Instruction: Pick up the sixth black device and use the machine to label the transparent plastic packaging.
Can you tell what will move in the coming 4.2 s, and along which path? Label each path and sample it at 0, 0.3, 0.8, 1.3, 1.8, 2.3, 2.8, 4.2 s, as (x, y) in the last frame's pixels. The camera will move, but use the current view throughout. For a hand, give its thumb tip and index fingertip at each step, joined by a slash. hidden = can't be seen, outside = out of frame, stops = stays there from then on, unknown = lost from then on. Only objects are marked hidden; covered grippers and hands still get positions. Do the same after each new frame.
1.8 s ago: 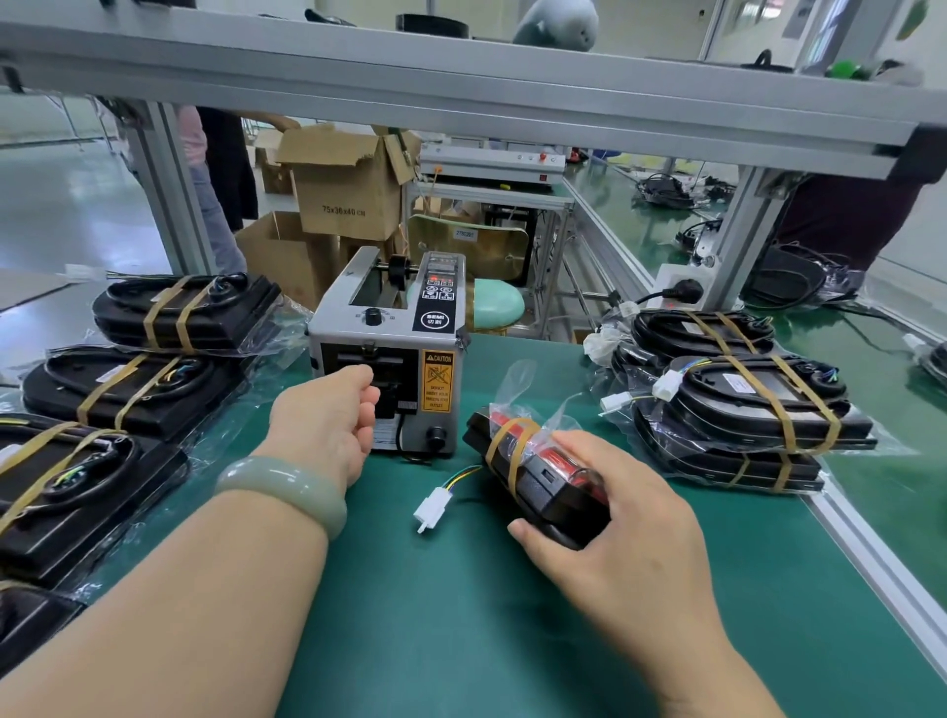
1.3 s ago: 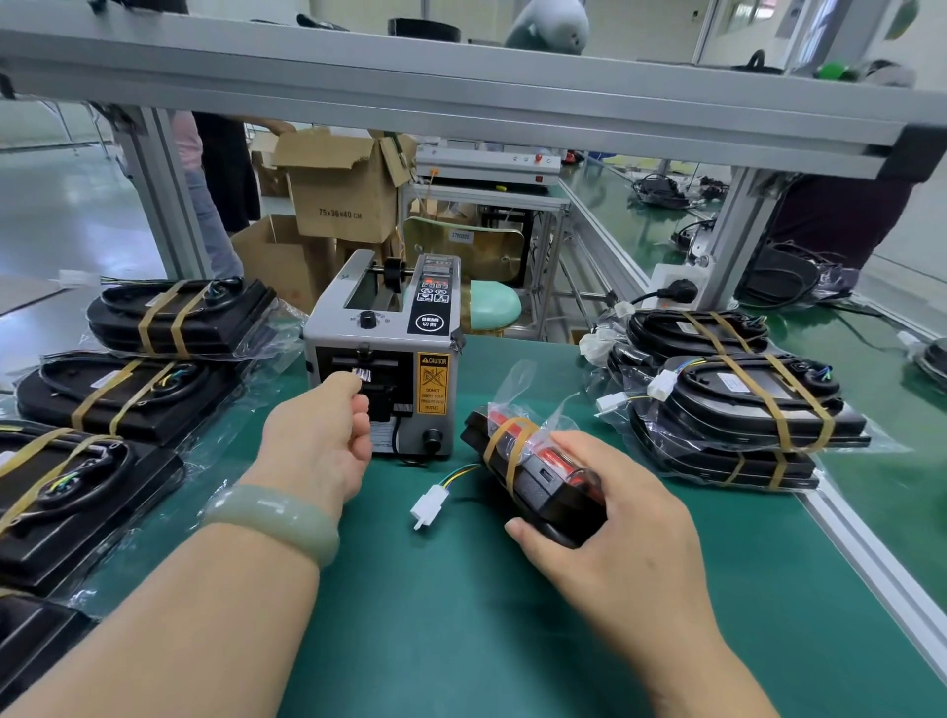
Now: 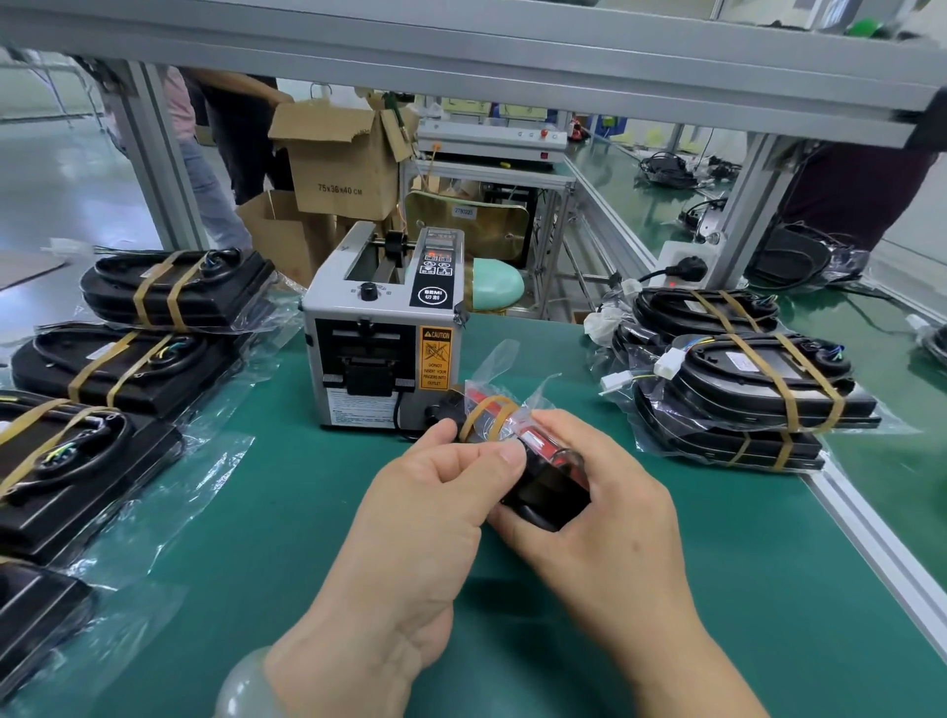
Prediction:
black device with rubber bands and clear plastic wrap: (521, 456) (522, 457) (524, 459) (522, 462) (521, 459) (530, 466) (532, 492) (517, 393)
left hand: (526, 439)/(543, 447) (522, 443)/(545, 450) (522, 439)/(547, 441) (520, 442)/(544, 457) (510, 430)/(502, 421) (485, 417)/(493, 439) (421, 337)/(429, 409) (486, 432)/(484, 369)
right hand: (479, 513)/(517, 413) (476, 511)/(521, 411) (480, 510)/(524, 411) (485, 501)/(524, 406) (486, 515)/(519, 414) (505, 533)/(520, 419) (607, 567)/(581, 423) (694, 400)/(553, 375)

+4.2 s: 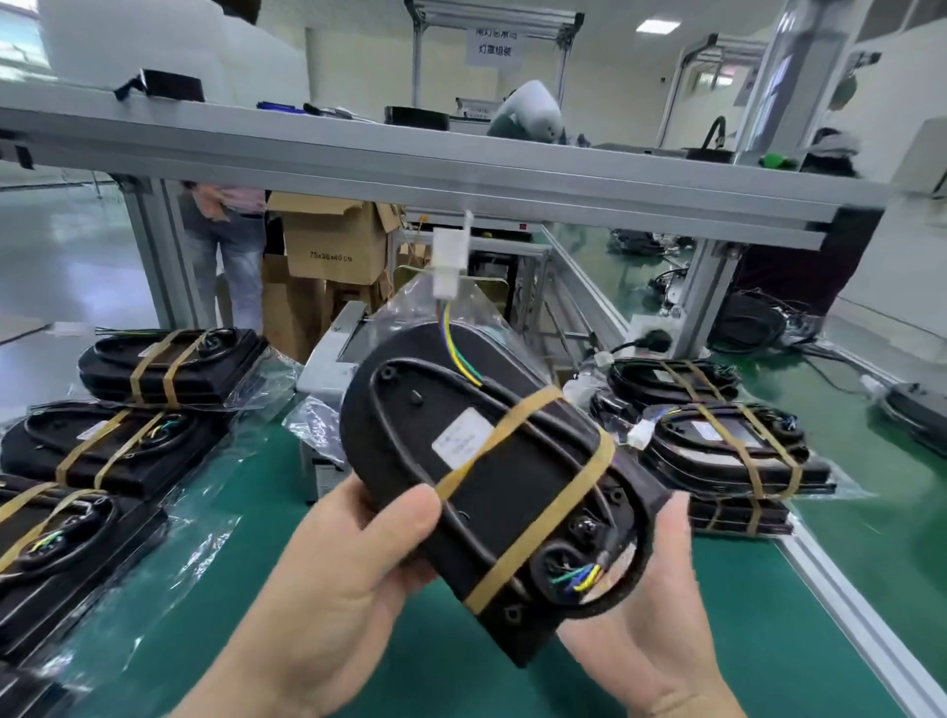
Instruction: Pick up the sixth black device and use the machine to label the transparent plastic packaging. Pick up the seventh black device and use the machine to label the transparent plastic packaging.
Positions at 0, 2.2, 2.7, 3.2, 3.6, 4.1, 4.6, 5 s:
black device with rubber bands and clear plastic wrap: (496, 481) (126, 418) (80, 423) stops
black device with rubber bands and clear plastic wrap: (734, 450) (734, 450) (734, 450) (722, 448) (717, 422) (508, 536) (517, 553) (513, 551)
left hand: (468, 526)/(467, 457) (182, 371)/(117, 366) (448, 607)/(458, 576) (418, 597)/(439, 574) (413, 587)/(430, 570) (506, 586)/(501, 448) (529, 473)/(511, 496) (470, 506)/(469, 409)
right hand: (659, 477)/(531, 454) (504, 560)/(504, 555) (675, 511)/(698, 519) (767, 420)/(761, 441) (722, 379)/(762, 379) (544, 572)/(540, 471) (469, 596)/(489, 484) (509, 670)/(536, 510)

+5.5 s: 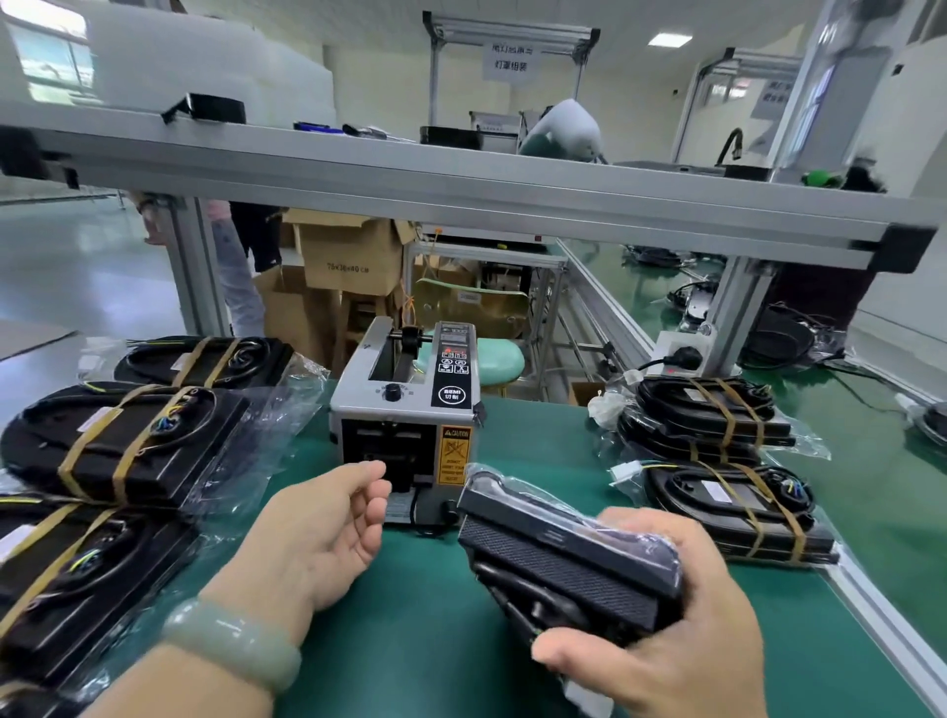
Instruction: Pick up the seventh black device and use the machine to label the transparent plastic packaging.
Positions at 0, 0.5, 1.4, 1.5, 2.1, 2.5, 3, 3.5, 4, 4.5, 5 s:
black device with rubber bands and clear plastic wrap: (570, 577) (570, 576) (577, 573) (577, 575) (599, 558) (577, 569) (577, 575) (575, 574) (579, 573) (571, 575) (538, 575)
left hand: (388, 467)/(390, 473) (389, 446)/(391, 453) (387, 442)/(387, 454) (383, 444)/(387, 455) (459, 510)/(444, 531) (521, 503)/(528, 532) (538, 544)/(550, 554) (550, 535)/(549, 560) (568, 545)/(515, 511) (540, 506)/(540, 506) (458, 495)/(470, 504)
right hand: (527, 681)/(578, 531) (521, 671)/(580, 524) (527, 663)/(588, 523) (529, 666)/(590, 526) (549, 639)/(616, 508) (515, 646)/(593, 511) (509, 646)/(597, 511) (514, 638)/(594, 522) (518, 632)/(603, 516) (515, 663)/(590, 528) outside/(560, 495)

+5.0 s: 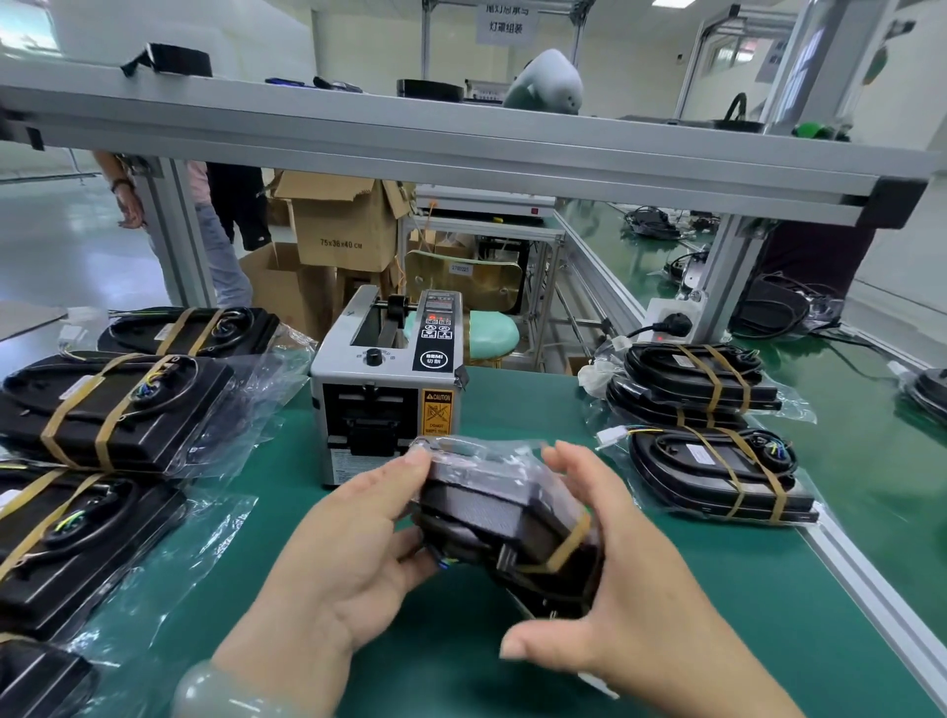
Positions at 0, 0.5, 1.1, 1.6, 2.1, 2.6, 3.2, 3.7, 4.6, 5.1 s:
black device with rubber bands and clear plastic wrap: (507, 524) (528, 550) (523, 565) (529, 560) (521, 575) (526, 566) (525, 572) (527, 569) (524, 563) (514, 569)
left hand: (434, 453)/(447, 462) (446, 491)/(491, 453) (427, 478)/(446, 490) (455, 523)/(472, 484) (489, 500)/(488, 510) (370, 420)/(372, 426) (365, 415)/(367, 421) (380, 412)/(390, 420) (385, 433)/(384, 450) (440, 488)/(458, 505)
right hand: (493, 676)/(533, 449) (528, 611)/(525, 492) (531, 643)/(523, 499) (532, 636)/(511, 484) (520, 642)/(479, 506) (526, 631)/(492, 495) (522, 639)/(487, 503) (525, 634)/(497, 494) (523, 631)/(500, 492) (505, 637)/(487, 491)

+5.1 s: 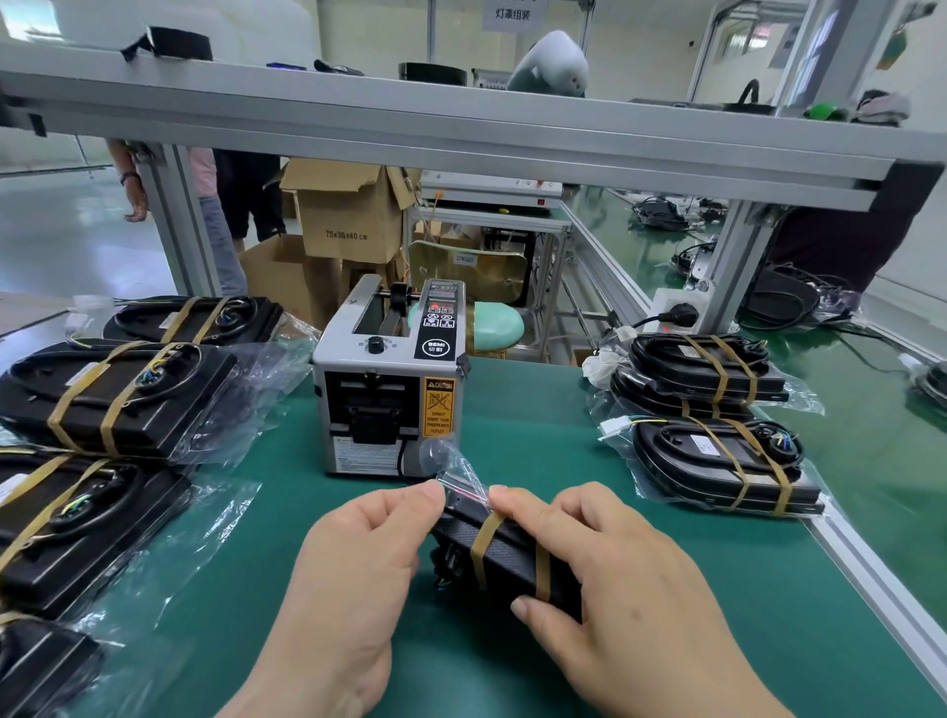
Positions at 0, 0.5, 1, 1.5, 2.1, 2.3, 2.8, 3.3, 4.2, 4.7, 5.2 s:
black device with rubber bands and clear plastic wrap: (513, 555) (512, 553) (510, 559) (510, 558) (521, 547) (545, 547) (539, 520) (545, 504) (531, 505) (520, 508) (524, 510)
left hand: (440, 475)/(458, 492) (448, 478)/(473, 507) (446, 480)/(454, 501) (452, 482)/(448, 500) (467, 462)/(493, 475) (454, 452)/(492, 471) (373, 420)/(398, 420) (373, 399)/(379, 406) (433, 434)/(450, 460) (508, 493)/(538, 508) (511, 492)/(537, 510)
right hand: (504, 622)/(487, 478) (502, 621)/(481, 482) (506, 628)/(483, 482) (511, 631)/(491, 488) (522, 619)/(500, 479) (580, 638)/(548, 501) (557, 593)/(548, 498) (560, 579)/(558, 489) (541, 579)/(547, 486) (523, 582)/(530, 508) (511, 578)/(531, 502)

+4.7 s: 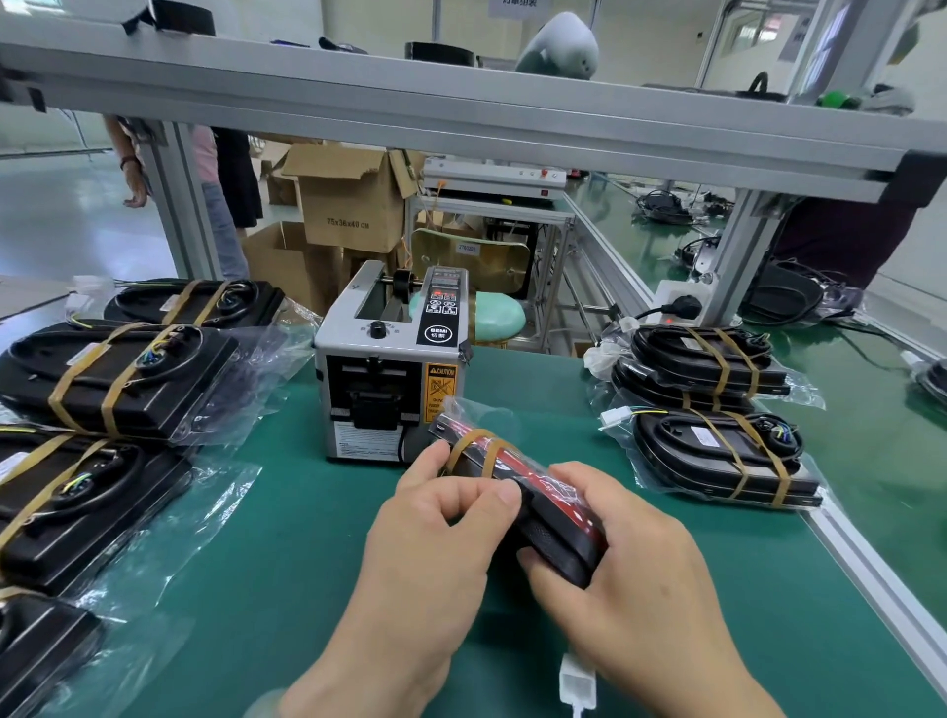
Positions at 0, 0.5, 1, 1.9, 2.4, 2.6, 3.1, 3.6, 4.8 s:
black device with rubber bands and clear plastic wrap: (521, 493) (525, 495) (537, 522) (555, 526) (556, 527) (559, 527) (553, 525) (549, 519) (540, 494)
left hand: (509, 478)/(539, 493) (512, 476)/(538, 495) (523, 471)/(541, 513) (555, 508)/(563, 536) (551, 509)/(549, 537) (557, 513)/(556, 524) (537, 487)/(528, 490) (613, 664)/(559, 446) (421, 465)/(431, 413)
right hand: (523, 565)/(531, 493) (511, 561)/(532, 487) (577, 475)/(573, 495) (614, 456)/(586, 480) (609, 453)/(580, 472) (612, 456)/(580, 473) (597, 460)/(569, 484) (595, 459)/(566, 485) (528, 551)/(566, 434)

